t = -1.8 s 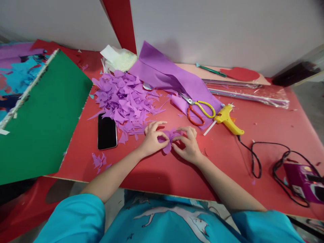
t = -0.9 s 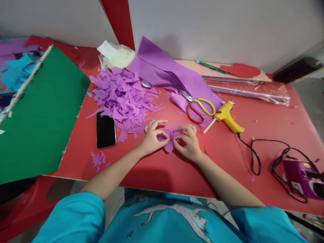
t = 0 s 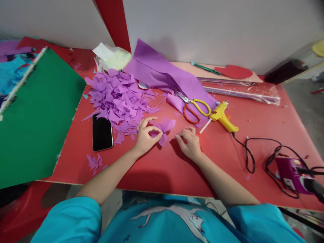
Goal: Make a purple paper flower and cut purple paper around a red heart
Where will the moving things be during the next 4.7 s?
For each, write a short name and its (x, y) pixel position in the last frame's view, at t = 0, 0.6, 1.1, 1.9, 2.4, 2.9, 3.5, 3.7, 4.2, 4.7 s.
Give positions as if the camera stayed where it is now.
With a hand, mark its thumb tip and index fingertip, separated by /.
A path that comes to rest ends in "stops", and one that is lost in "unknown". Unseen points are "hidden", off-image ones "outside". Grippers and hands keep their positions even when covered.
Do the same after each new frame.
scissors with red and yellow handles: (191, 105) (191, 105) (190, 104) (199, 119) (181, 134) (178, 134) (182, 141) (182, 142) stops
right hand: (177, 135)/(176, 139) (195, 116)/(194, 110) (191, 114)/(193, 106) (202, 116)/(196, 128) (175, 142)/(181, 132) (173, 141)/(180, 133) (178, 150)/(185, 148) (181, 151)/(180, 150) (183, 150)/(180, 156) (181, 148)/(180, 152)

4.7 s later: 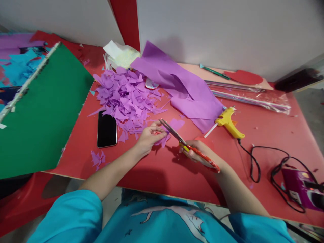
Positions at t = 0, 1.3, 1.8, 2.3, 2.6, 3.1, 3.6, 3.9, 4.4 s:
purple paper flower: (169, 133) (170, 133) (170, 132) (171, 133) (172, 134) (172, 137) (171, 140) (173, 140) (175, 141)
scissors with red and yellow handles: (187, 146) (192, 135) (188, 131) stops
left hand: (168, 134)/(165, 133) (167, 135)/(167, 136) (167, 134)/(167, 135) (167, 136)/(168, 136) (169, 137)/(169, 138) (170, 139)/(169, 139) (170, 139)/(170, 140) (171, 140)/(171, 141) (173, 142)/(172, 142)
right hand: (187, 151)/(184, 155) (185, 138)/(192, 134) (186, 134)/(191, 128) (215, 127)/(217, 120) (225, 127)/(228, 120) (177, 143)/(176, 139) (175, 142)/(174, 140) (176, 141)/(176, 141) (177, 142)/(177, 142)

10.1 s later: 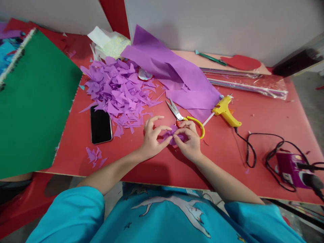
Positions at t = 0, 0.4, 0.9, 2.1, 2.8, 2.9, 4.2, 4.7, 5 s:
purple paper flower: (173, 136) (172, 136) (168, 141) (167, 143) (167, 143) (166, 143) (169, 138) stops
left hand: (170, 136)/(170, 130) (172, 135)/(168, 128) (174, 143)/(166, 119) (169, 141)/(170, 126) (171, 145)/(172, 130) (170, 146)/(172, 130) (162, 122)/(165, 125) (164, 124)/(163, 129) (163, 120)/(164, 129)
right hand: (175, 133)/(175, 135) (174, 135)/(173, 136) (172, 141)/(172, 142) (171, 140)/(171, 143) (171, 142)/(171, 144) (171, 143)/(170, 145) (177, 134)/(176, 136) (176, 136)/(175, 138) (174, 139)/(174, 141)

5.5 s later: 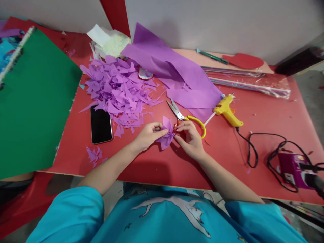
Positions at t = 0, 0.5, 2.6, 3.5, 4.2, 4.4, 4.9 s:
purple paper flower: (167, 134) (170, 132) (165, 128) stops
yellow hot glue gun: (226, 109) (226, 109) hidden (199, 134) stops
left hand: (171, 131)/(165, 132) (172, 133)/(166, 130) (165, 126)/(162, 118) stops

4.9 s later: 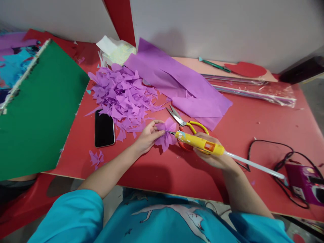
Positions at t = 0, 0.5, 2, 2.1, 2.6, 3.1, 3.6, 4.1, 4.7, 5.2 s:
purple paper flower: (167, 134) (166, 134) (168, 134) (168, 135) (170, 135) (171, 138) (173, 139) stops
yellow hot glue gun: (200, 143) (202, 143) (218, 122) stops
left hand: (167, 132)/(163, 123) (167, 131)/(162, 123) (168, 134)/(163, 125) (168, 135)/(163, 125) (169, 139)/(164, 127) (170, 139)/(165, 129) (172, 142)/(168, 132) (171, 142)/(167, 132) (170, 142)/(168, 133) (170, 143)/(169, 135)
right hand: (193, 148)/(190, 149) (194, 147)/(190, 147) (217, 128)/(221, 122) (216, 129)/(222, 123) (181, 140)/(178, 133) (175, 142)/(177, 143) (174, 144)/(176, 145) (176, 144)/(175, 145) stops

